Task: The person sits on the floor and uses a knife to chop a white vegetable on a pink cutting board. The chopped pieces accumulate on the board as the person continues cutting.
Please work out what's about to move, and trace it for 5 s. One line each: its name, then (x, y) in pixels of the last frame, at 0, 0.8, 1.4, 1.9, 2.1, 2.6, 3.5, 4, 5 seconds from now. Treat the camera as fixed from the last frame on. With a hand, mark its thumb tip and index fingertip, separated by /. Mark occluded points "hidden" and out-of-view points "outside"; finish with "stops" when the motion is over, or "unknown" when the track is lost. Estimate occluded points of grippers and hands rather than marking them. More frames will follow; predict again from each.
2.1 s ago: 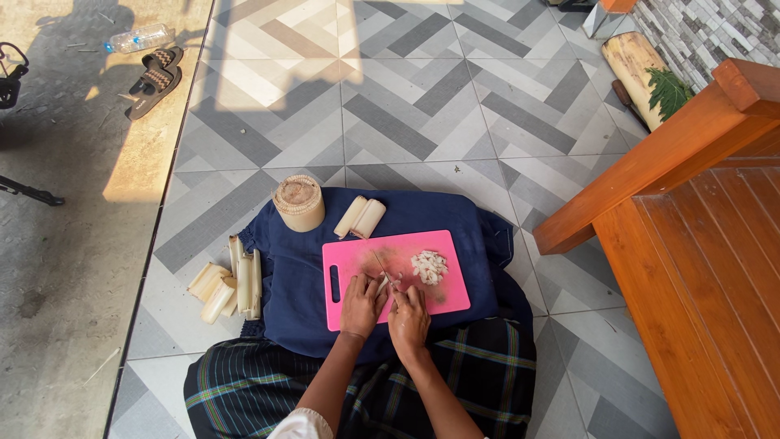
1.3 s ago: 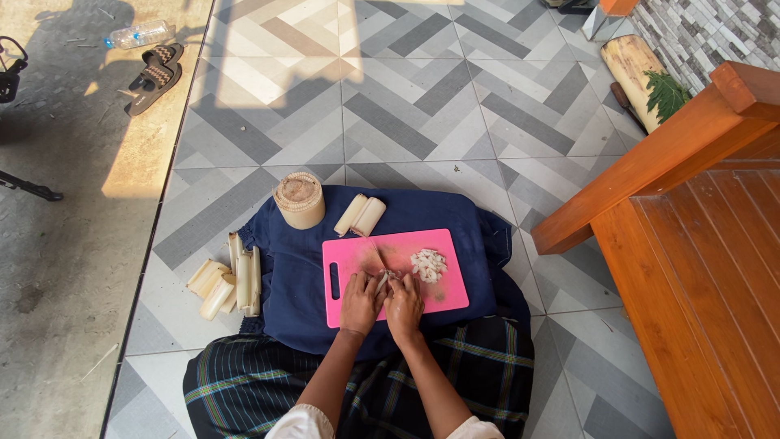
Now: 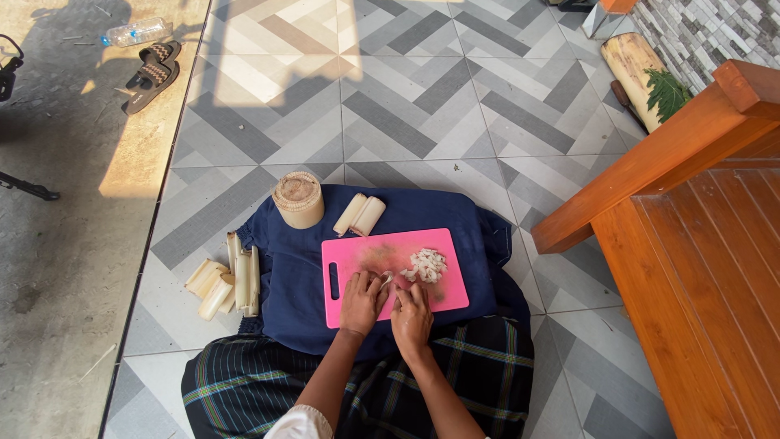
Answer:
right hand: (398, 296)/(396, 287) (396, 283)/(393, 274) (411, 290)/(409, 280) (406, 299)/(402, 290) (404, 301)/(401, 288) (401, 283)/(399, 281) (410, 304)/(411, 281) (408, 321)/(403, 284) (405, 315)/(403, 287)

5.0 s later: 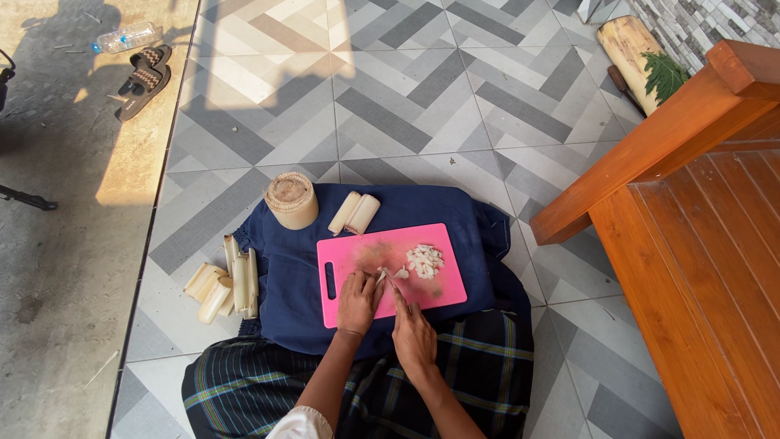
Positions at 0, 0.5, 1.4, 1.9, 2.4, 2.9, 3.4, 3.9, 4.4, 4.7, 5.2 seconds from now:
kitchen knife with dark handle: (389, 279) (382, 275) (401, 269) (383, 276) (388, 281) (380, 275) (374, 264) (376, 262) (398, 267) (390, 280) (382, 274)
right hand: (399, 312)/(397, 284) (394, 320)/(392, 285) (410, 301)/(409, 278) (397, 310)/(392, 283) (397, 308)/(400, 283) (397, 312)/(390, 282) (391, 306)/(387, 277) (391, 300)/(387, 275) (405, 294)/(406, 274) (397, 305)/(392, 279) (396, 311)/(392, 286)

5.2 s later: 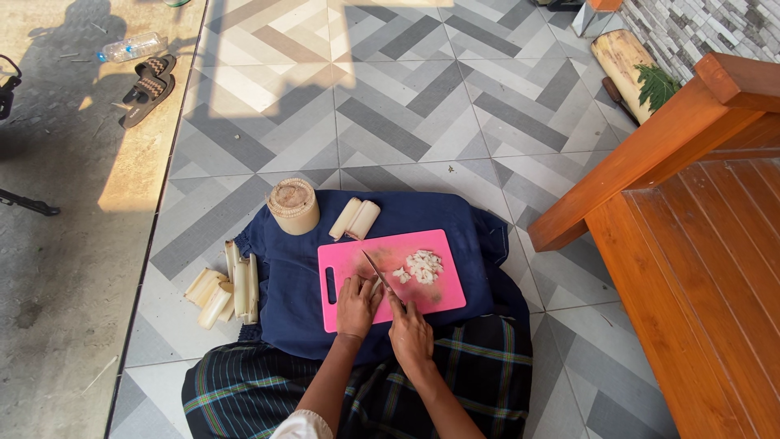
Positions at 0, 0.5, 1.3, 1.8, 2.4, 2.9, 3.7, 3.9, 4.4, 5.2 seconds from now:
right hand: (396, 315)/(392, 290) (397, 301)/(396, 283) (389, 306)/(401, 295) (395, 317)/(392, 285) (392, 309)/(391, 281) (398, 299)/(394, 275) (400, 312)/(394, 281) (402, 321)/(393, 284) (404, 318)/(394, 284) (406, 313)/(396, 284)

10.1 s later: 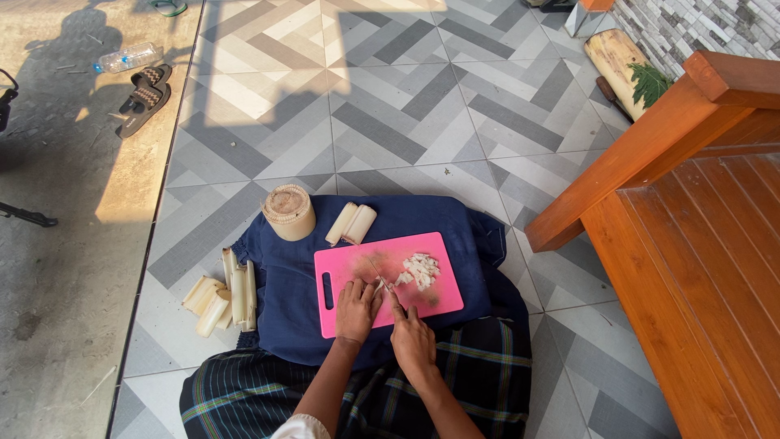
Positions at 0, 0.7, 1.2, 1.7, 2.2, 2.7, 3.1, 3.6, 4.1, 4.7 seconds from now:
kitchen knife with dark handle: (386, 284) (384, 278) (397, 274) (385, 284) (384, 283) (380, 273) (407, 267) (382, 282) (381, 282) (411, 273)
left hand: (380, 295)/(377, 277) (380, 296)/(378, 278) (379, 299)/(378, 278) (379, 297)/(377, 278) (379, 299)/(377, 278) (381, 297)/(377, 277) (378, 294)/(373, 277) (374, 290)/(367, 273) (369, 290)/(362, 270) (374, 289)/(372, 273)
right hand: (400, 325)/(393, 289) (394, 314)/(390, 283) (409, 307)/(404, 279) (398, 317)/(394, 288) (395, 321)/(390, 285) (391, 307)/(387, 276) (411, 293)/(419, 270) (393, 310)/(398, 306) (395, 319)/(399, 299) (422, 292)/(425, 279)

